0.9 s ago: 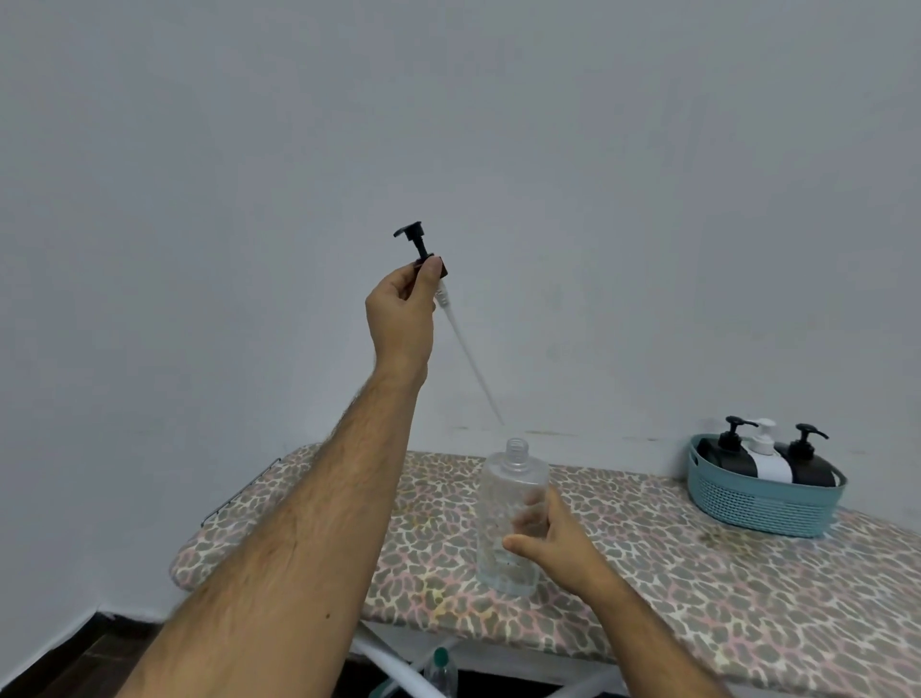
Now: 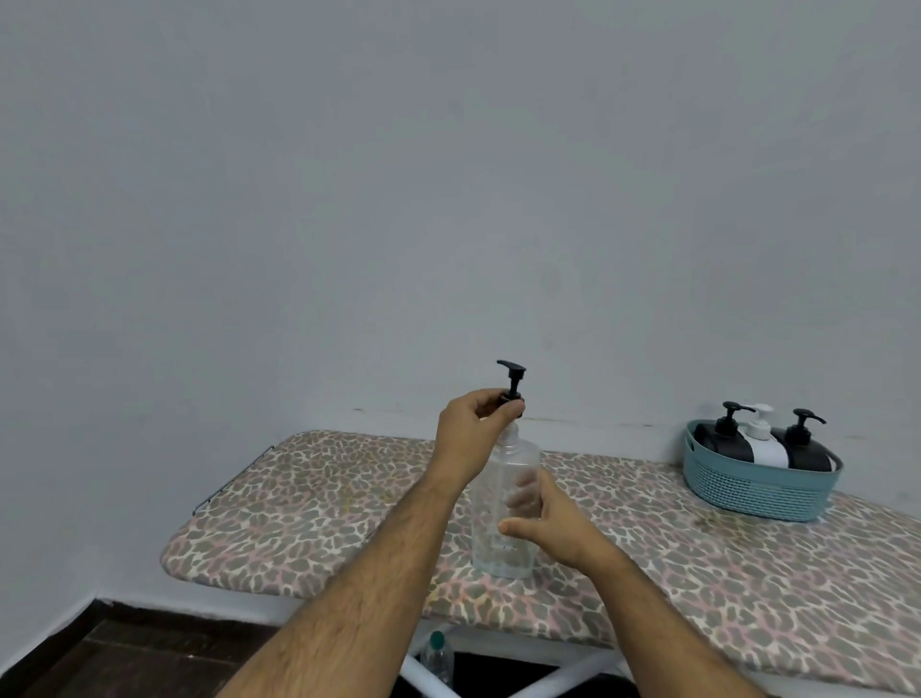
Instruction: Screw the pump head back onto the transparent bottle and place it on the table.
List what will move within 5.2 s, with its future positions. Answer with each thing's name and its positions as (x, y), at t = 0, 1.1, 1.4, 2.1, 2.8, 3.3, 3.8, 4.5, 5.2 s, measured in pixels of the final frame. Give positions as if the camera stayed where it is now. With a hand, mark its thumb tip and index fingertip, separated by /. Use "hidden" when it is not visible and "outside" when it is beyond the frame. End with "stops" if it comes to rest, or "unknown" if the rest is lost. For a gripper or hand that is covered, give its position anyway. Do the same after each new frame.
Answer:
black pump head with tube: (512, 396) (516, 422) (513, 420) (513, 420) (516, 421) (515, 421) (516, 422) (531, 414) (616, 374)
transparent plastic bottle: (505, 507) (510, 505) (508, 508) (509, 507) (509, 509) (509, 505) (510, 506) (524, 492) (607, 430)
left hand: (520, 402)/(520, 397) (521, 421)/(504, 399) (526, 426)/(517, 406) (533, 416)/(523, 400) (545, 424)/(516, 424) (532, 430)/(529, 428) (528, 432)/(527, 423) (509, 514)/(495, 470) (592, 443)/(584, 421)
right hand: (498, 524)/(514, 486) (489, 481)/(517, 433) (488, 479)/(517, 430) (485, 477)/(519, 429) (486, 478)/(519, 429) (494, 481)/(518, 436) (494, 486)/(516, 445) (523, 528)/(536, 493) (606, 454)/(619, 428)

